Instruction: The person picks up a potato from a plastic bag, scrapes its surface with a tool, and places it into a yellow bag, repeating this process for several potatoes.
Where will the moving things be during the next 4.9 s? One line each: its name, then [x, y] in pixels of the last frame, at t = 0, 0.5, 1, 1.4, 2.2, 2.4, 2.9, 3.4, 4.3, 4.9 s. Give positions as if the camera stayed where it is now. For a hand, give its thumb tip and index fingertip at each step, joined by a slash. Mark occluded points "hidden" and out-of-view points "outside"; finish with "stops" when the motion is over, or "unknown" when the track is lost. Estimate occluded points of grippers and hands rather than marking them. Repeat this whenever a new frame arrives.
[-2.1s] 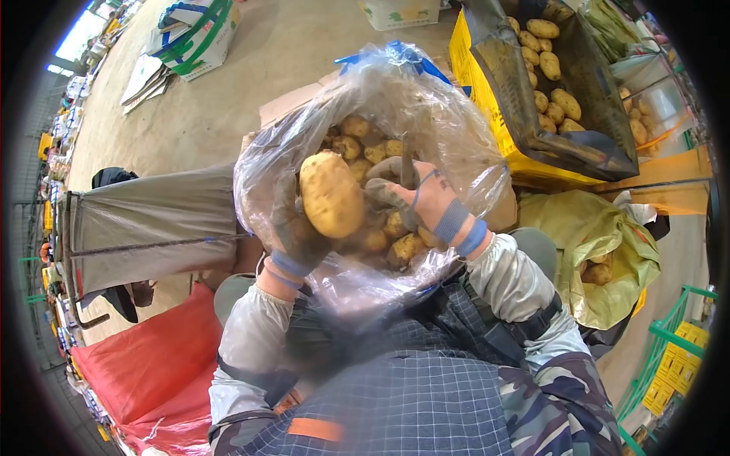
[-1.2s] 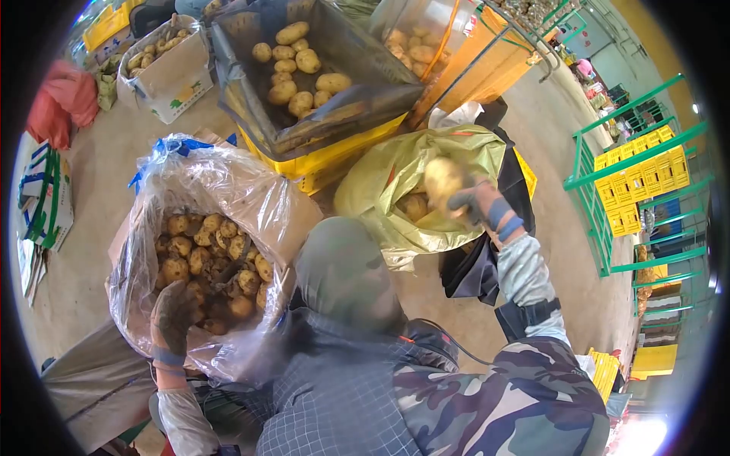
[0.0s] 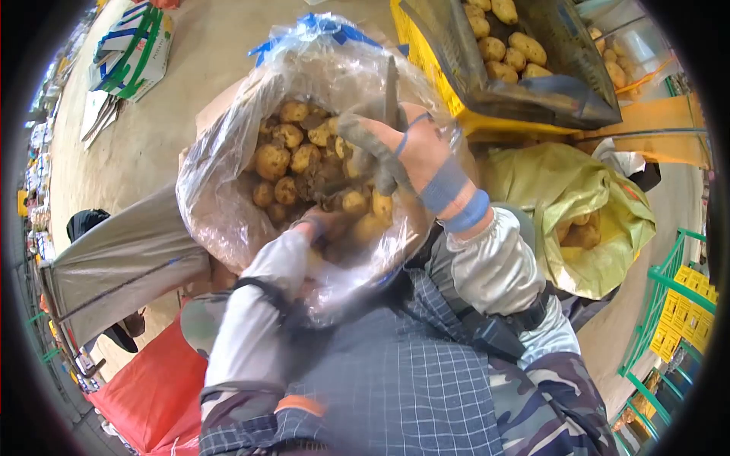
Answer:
knife with wooden handle: [392, 114] [350, 187] [350, 195] [355, 197] [325, 222] [339, 234] [349, 235] [418, 153] [421, 141] [341, 166]
round spotted potato: hidden [284, 232] [276, 235] [281, 233] [273, 219] [285, 197] [300, 178] [403, 57] hidden hidden
oblong yellow potato: hidden hidden hidden hidden hidden hidden hidden hidden [375, 214] [286, 211]
left hand: [355, 216]/[344, 221] [253, 208]/[292, 203] [245, 201]/[296, 209] [245, 195]/[290, 200] [238, 201]/[261, 189] [238, 202]/[250, 187] [248, 214]/[236, 197] [234, 185]/[236, 178] [373, 214]/[385, 193] [298, 238]/[289, 187]
right hand: [349, 124]/[355, 131] [323, 208]/[329, 182] [325, 208]/[325, 184] [327, 200]/[327, 184] [294, 224]/[270, 193] [306, 195]/[278, 190] [325, 165]/[310, 185] [442, 56]/[389, 61] [397, 85]/[374, 89] [327, 182]/[331, 138]

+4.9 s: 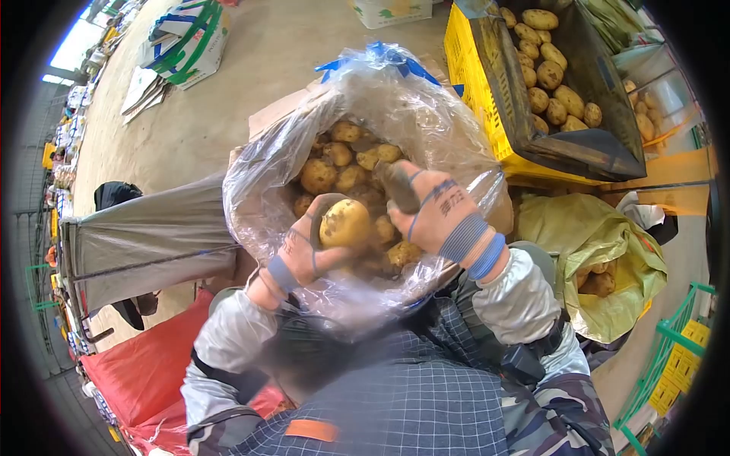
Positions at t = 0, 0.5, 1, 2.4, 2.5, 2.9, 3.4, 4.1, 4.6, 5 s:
knife with wooden handle: [404, 194] [371, 217] [390, 232] [481, 177] [486, 162] [399, 187] [393, 219] [412, 214] [402, 228] [365, 218]
oblong yellow potato: [346, 226] [313, 217] [321, 213] hidden hidden hidden hidden hidden hidden hidden
medium yellow potato: hidden hidden hidden hidden hidden [352, 237] [333, 235] [340, 234] [323, 220] [322, 236]
left hand: [354, 253]/[350, 205] [303, 220]/[324, 194] [305, 202]/[322, 181] [398, 233]/[381, 215] [396, 237]/[389, 214] [334, 246]/[354, 202] [345, 259]/[323, 200] [342, 252]/[334, 193] [306, 216]/[322, 195] [328, 235]/[324, 201]
right hand: [389, 206]/[398, 167] [359, 227]/[362, 205] [367, 233]/[364, 217] [478, 110]/[456, 102] [471, 110]/[452, 108] [383, 201]/[387, 178] [369, 221]/[371, 196] [386, 219]/[389, 192] [371, 237]/[369, 213] [350, 229]/[355, 199]

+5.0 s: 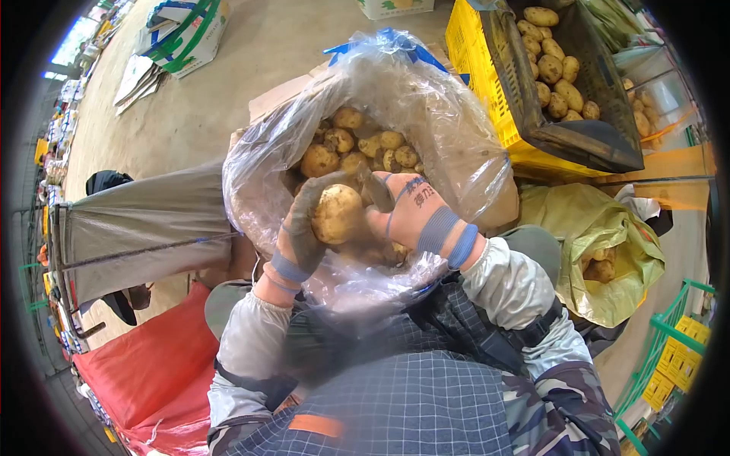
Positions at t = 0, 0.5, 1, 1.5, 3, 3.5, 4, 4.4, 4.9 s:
knife with wooden handle: [381, 196] [402, 213] [403, 218] [430, 216] [441, 146] [416, 160] [396, 162] [399, 166] [410, 236]
medium yellow potato: [338, 213] [343, 208] [334, 202] [396, 140] hidden hidden hidden hidden hidden
large plump potato: hidden hidden hidden hidden [332, 160] [322, 176] [331, 201] [334, 201] [337, 174]
left hand: [343, 213]/[342, 176] [327, 186]/[349, 181] [288, 180]/[331, 179] [298, 153]/[320, 143] [310, 141]/[340, 127] [269, 161]/[311, 145] [279, 181]/[322, 170] [317, 205]/[309, 175] [278, 167]/[302, 147]
right hand: [366, 207]/[370, 177] [367, 221]/[369, 186] [371, 227]/[368, 197] [417, 142]/[395, 146] [407, 126]/[402, 121] [370, 162]/[359, 144] [364, 165]/[371, 151] [368, 171]/[366, 153] [367, 167]/[343, 160]

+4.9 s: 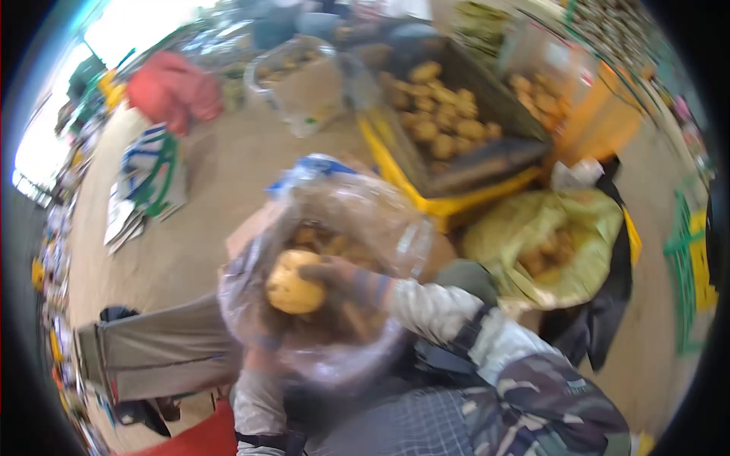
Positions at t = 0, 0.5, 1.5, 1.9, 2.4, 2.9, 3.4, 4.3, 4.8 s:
knife with wooden handle: [349, 308] [609, 263] [586, 252] [326, 198] [358, 223] [368, 205] [354, 206] [354, 227] [356, 202]
large plump potato: [297, 282] [597, 211] [529, 211] [529, 211] hidden hidden hidden hidden hidden
left hand: [253, 287]/[267, 270] [339, 258]/[343, 253] [512, 198]/[510, 179] [350, 243]/[359, 235] [374, 281]/[350, 264] [333, 273]/[318, 256] [362, 274]/[350, 267] [341, 299]/[325, 279] [381, 264]/[367, 265]
right hand: [301, 272]/[291, 271] [610, 206]/[595, 203] [578, 204]/[562, 198] [317, 238]/[324, 214] [335, 224]/[338, 220] [344, 212]/[343, 210] [338, 224]/[338, 216] [333, 234]/[334, 232] [340, 218]/[351, 211]

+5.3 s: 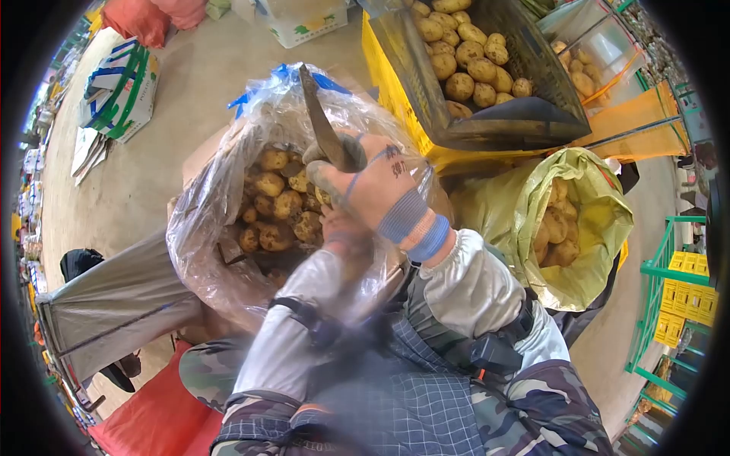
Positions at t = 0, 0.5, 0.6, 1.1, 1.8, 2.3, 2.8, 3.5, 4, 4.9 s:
knife with wooden handle: [333, 148] [311, 186] [304, 206] [283, 222] [267, 197] [275, 197] [262, 202] [264, 193] [279, 192] [268, 213]
large muddy potato: hidden [274, 240] [245, 249] [226, 254] [231, 220] [228, 233] [236, 231] [231, 227] [226, 222] [225, 220]
left hand: [367, 219]/[344, 196] [235, 232]/[283, 215] [204, 242]/[250, 215] [184, 250]/[227, 228] [254, 247]/[232, 198] [199, 220]/[227, 200] [200, 214]/[229, 197] [206, 215]/[224, 197] [194, 212]/[221, 191] [192, 206]/[227, 193]
right hand: [314, 172]/[327, 142] [311, 201]/[311, 171] [301, 219]/[298, 189] [278, 235]/[267, 214] [252, 227]/[266, 173] [240, 219]/[244, 195] [244, 236]/[251, 202] [233, 212]/[248, 172] [275, 202]/[273, 176] [268, 216]/[253, 208]

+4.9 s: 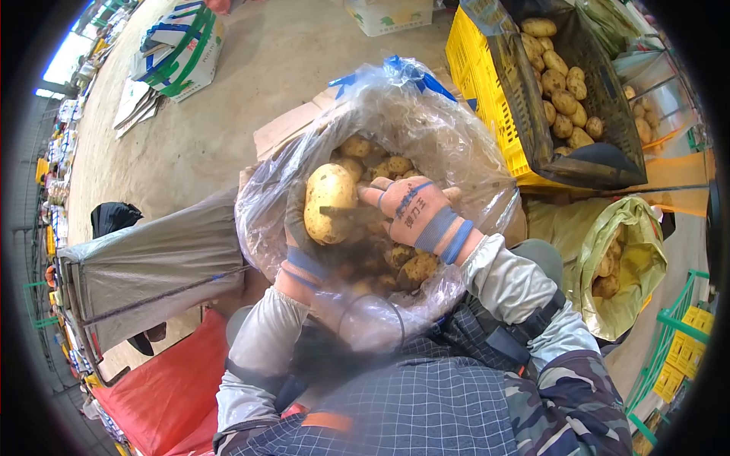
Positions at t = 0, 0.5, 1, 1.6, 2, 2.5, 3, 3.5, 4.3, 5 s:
knife with wooden handle: [382, 206] [384, 205] [388, 170] [402, 178] [396, 198] [404, 212] [402, 209] [397, 204] [398, 176] [418, 194]
large muddy potato: [331, 204] [322, 196] [333, 182] [343, 187] [330, 200] [332, 200] [326, 196] [316, 195] [332, 188] [334, 196]
left hand: [294, 183]/[337, 176] [287, 182]/[329, 174] [296, 174]/[317, 159] [307, 185]/[324, 147] [287, 190]/[333, 169] [313, 186]/[316, 160] [282, 173]/[313, 160] [274, 180]/[321, 170] [349, 226]/[325, 166] [348, 221]/[328, 166]
right hand: [382, 209]/[366, 198] [378, 209]/[363, 198] [381, 186]/[373, 148] [379, 195]/[371, 156] [395, 206]/[382, 178] [401, 223]/[384, 199] [397, 212]/[387, 199] [387, 203]/[383, 197] [382, 197]/[377, 156] [415, 203]/[397, 178]

